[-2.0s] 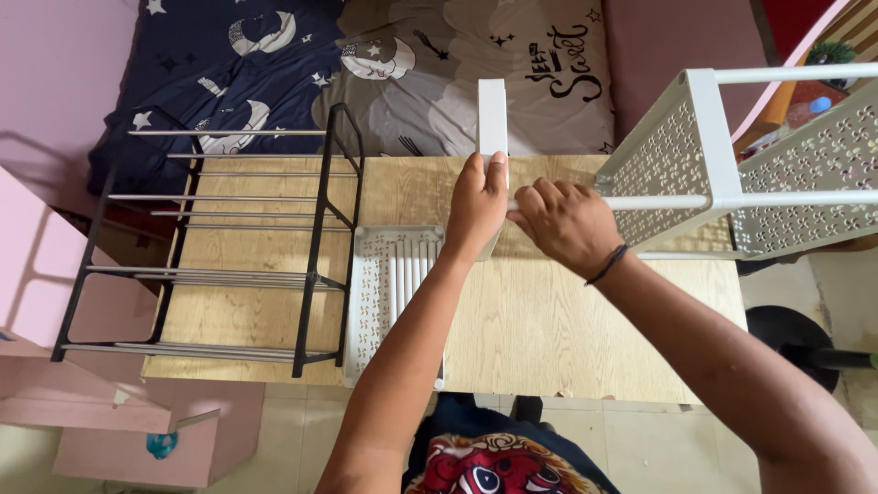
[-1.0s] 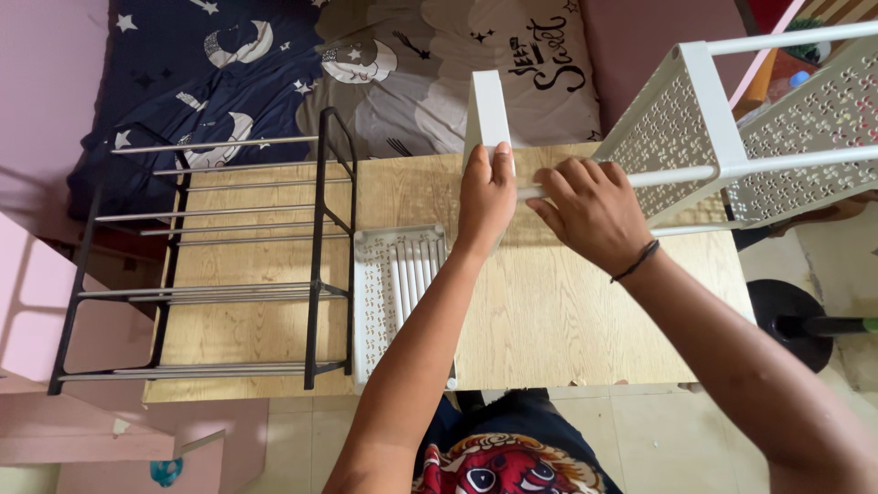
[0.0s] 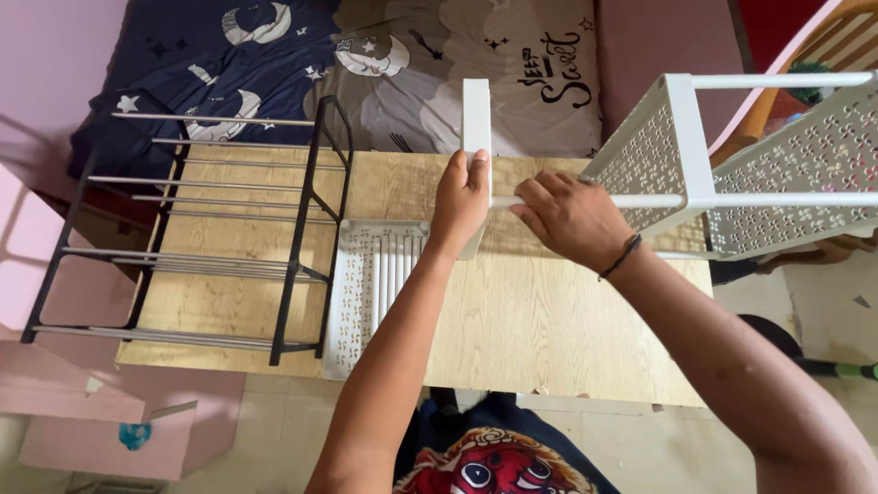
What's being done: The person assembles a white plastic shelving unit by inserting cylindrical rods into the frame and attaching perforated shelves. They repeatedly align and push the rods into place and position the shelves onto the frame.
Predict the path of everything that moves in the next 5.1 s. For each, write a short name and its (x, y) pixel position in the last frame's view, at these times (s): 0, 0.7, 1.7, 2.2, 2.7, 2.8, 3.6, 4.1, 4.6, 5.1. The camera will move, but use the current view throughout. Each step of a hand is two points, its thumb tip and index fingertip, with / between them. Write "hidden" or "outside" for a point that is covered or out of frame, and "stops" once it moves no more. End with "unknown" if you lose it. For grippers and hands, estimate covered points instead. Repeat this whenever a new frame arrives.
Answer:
left hand: (484, 151)/(484, 168) (468, 154)/(473, 170) stops
right hand: (511, 209)/(526, 198) (515, 206)/(554, 220) (509, 216)/(540, 201) (506, 199)/(548, 224) (522, 210)/(524, 188) (519, 219)/(527, 191) (509, 203)/(546, 222) (520, 224)/(531, 196) (512, 205)/(540, 220) (520, 209)/(530, 195)

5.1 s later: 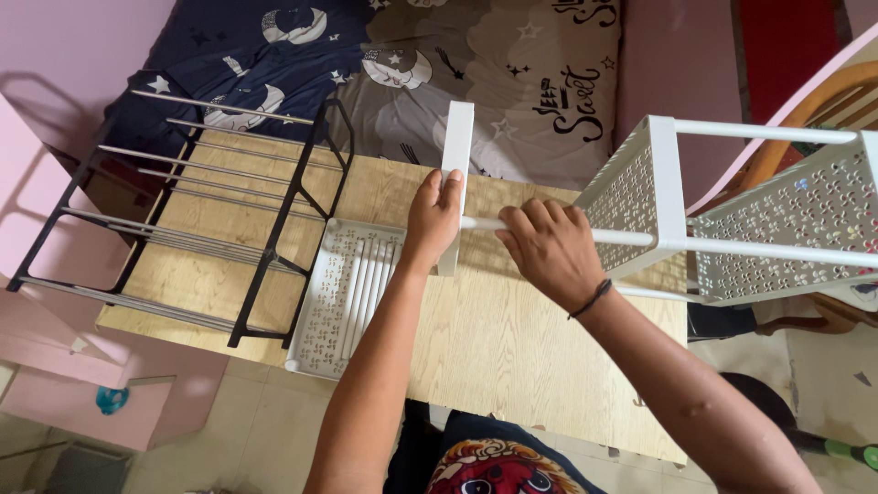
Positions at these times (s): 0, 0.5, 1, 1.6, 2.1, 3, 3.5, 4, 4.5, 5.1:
right hand: (495, 232)/(508, 220) (496, 233)/(522, 230) (496, 227)/(526, 249) (501, 241)/(511, 220) (496, 225)/(520, 242) (500, 235)/(522, 225) (499, 221)/(534, 248) (505, 233)/(516, 220) (499, 230)/(521, 224) (505, 225)/(528, 235)

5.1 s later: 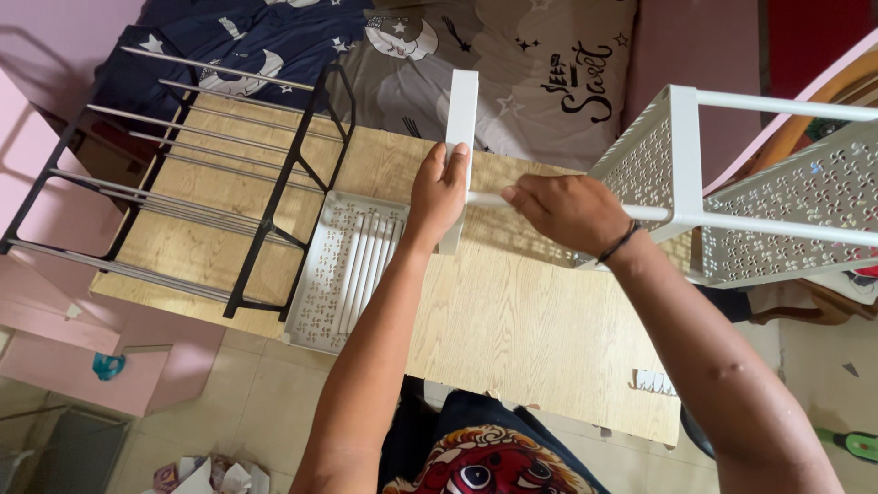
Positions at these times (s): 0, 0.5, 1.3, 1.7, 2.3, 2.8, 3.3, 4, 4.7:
right hand: (510, 197)/(532, 210) (501, 223)/(521, 196) (499, 202)/(530, 219) (503, 209)/(509, 192) (495, 199)/(520, 219) (492, 200)/(509, 192) (484, 210)/(515, 203) (489, 205)/(508, 197) (489, 207)/(515, 216)

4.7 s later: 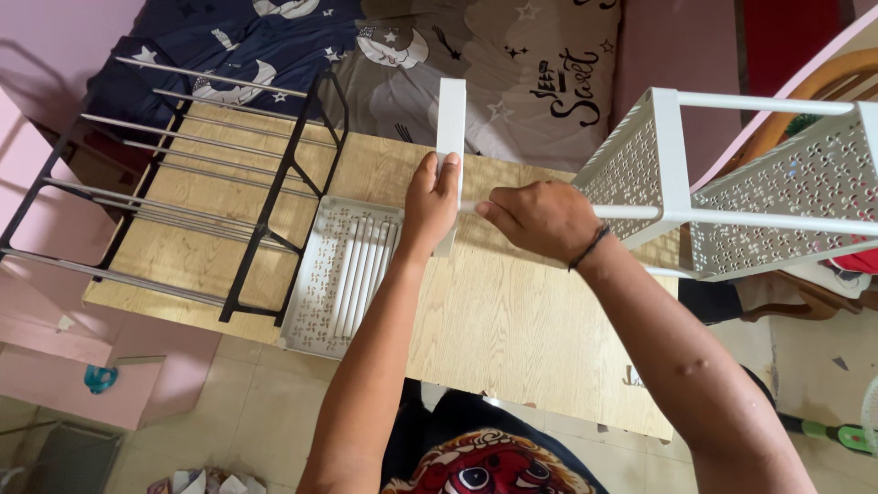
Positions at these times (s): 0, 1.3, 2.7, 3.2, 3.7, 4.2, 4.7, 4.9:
right hand: (481, 210)/(508, 218) (482, 208)/(498, 212) (490, 222)/(499, 202) (493, 218)/(502, 204) stops

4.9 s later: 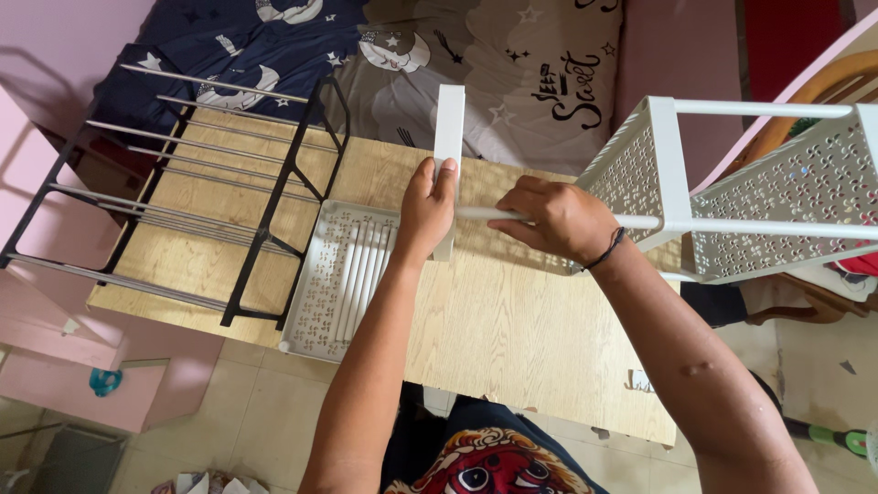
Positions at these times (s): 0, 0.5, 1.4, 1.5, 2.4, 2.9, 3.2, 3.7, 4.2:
white plastic rod: (557, 218) (558, 218) (557, 219) (557, 219) (554, 218) (542, 234) (530, 259) (515, 279) (563, 272)
white perforated shelf tray: (447, 170) (448, 170) (447, 169) (447, 171) (443, 172) (432, 171) (436, 171) (457, 185) (499, 202)
left hand: (451, 161)/(453, 183) (452, 161)/(453, 185) (452, 164)/(454, 185) (452, 163)/(452, 186) (449, 165)/(450, 185) (432, 162)/(438, 171) (440, 164)/(441, 177) (464, 198)/(468, 206) (532, 258)/(523, 260)
right hand: (494, 225)/(504, 211) (493, 232)/(499, 206) (492, 232)/(499, 206) (492, 231)/(501, 208) (494, 230)/(503, 212) (489, 249)/(496, 235) (492, 268)/(485, 252) (495, 287)/(504, 272) (533, 257)/(553, 231)

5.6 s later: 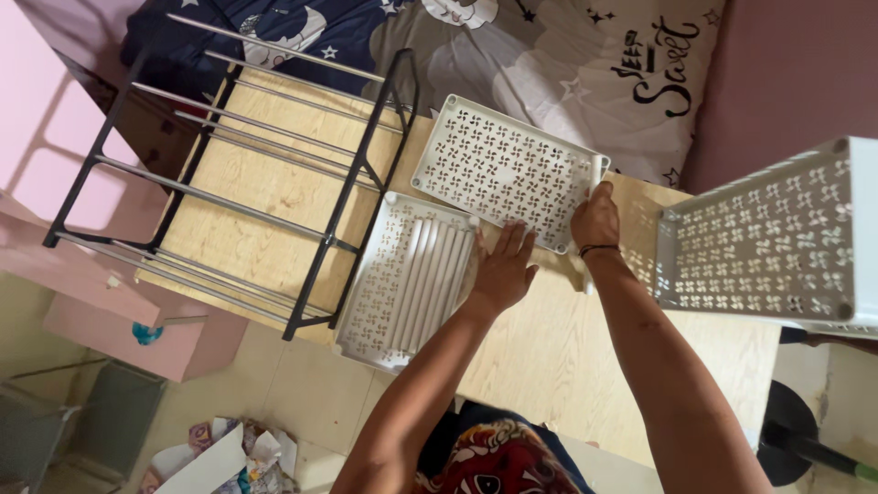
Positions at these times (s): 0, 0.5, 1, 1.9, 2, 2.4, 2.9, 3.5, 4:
white plastic rod: (594, 220) (588, 209) (535, 250) (411, 280) (416, 277) (414, 275) (412, 267) stops
white plastic shelving unit: (809, 240) (809, 240) (809, 240) (809, 240) (809, 240) (809, 240) (809, 240) (809, 240) outside
left hand: (536, 267)/(531, 231) (535, 259)/(527, 225) (507, 286)/(501, 259) (409, 305)/(405, 293) (408, 301)/(404, 291) (408, 295)/(405, 281) (402, 294)/(397, 278) (516, 312)/(511, 292) (820, 297)/(799, 227)
right hand: (588, 201)/(595, 193) (577, 194)/(588, 188) (545, 226)/(542, 227) (410, 288)/(412, 256) (413, 288)/(414, 257) (415, 291)/(417, 260) (458, 330)/(459, 301) (634, 376)/(654, 353) outside

